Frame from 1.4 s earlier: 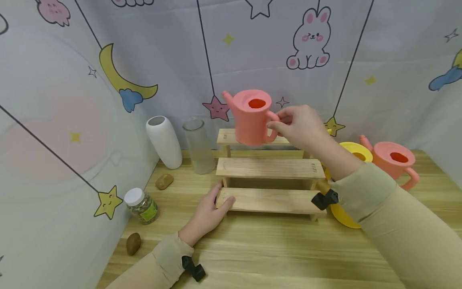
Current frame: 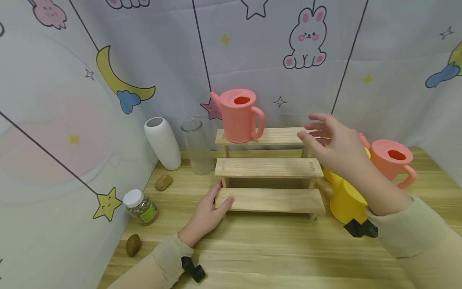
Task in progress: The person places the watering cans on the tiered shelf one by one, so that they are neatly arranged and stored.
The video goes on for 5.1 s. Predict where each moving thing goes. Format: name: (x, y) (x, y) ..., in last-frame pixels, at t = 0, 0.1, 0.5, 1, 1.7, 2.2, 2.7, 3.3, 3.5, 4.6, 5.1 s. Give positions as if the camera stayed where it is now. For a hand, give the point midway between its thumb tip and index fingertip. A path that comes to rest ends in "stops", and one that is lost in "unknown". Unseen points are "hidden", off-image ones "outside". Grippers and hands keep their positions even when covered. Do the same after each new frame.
yellow watering can: (349, 202) (349, 202) (349, 202) (349, 202) (363, 204) (388, 182) (357, 135) (310, 120) (305, 119) (298, 115) (298, 115)
right hand: (302, 126) (313, 131) (355, 153) (380, 196) (384, 218) (412, 198) (384, 151) (331, 129) (326, 126) (331, 126) (389, 143)

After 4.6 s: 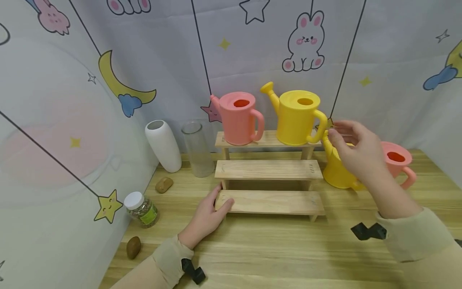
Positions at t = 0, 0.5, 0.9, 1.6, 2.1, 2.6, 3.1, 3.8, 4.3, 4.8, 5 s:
pink watering can: (393, 161) (393, 161) (393, 161) (386, 166) (409, 152) (365, 142) (310, 129) (245, 146) (239, 154) (237, 157) (237, 157)
right hand: (330, 128) (387, 145) (409, 162) (400, 180) (413, 173) unknown

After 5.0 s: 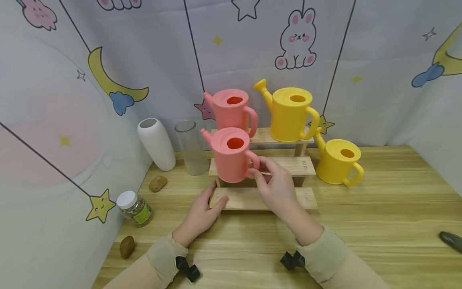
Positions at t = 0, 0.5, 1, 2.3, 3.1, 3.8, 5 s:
yellow watering can: (337, 161) (337, 161) (337, 161) (337, 161) (341, 162) (366, 133) (356, 130)
right hand: (249, 165) (263, 157) (307, 146) (356, 163) (359, 171) (378, 154) (371, 157)

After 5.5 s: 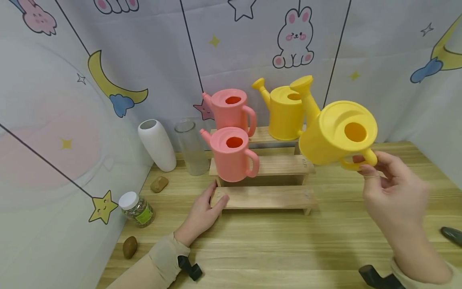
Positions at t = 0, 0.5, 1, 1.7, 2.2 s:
yellow watering can: (337, 134) (310, 145) (298, 153) stops
right hand: (361, 160) (331, 163) (319, 165) stops

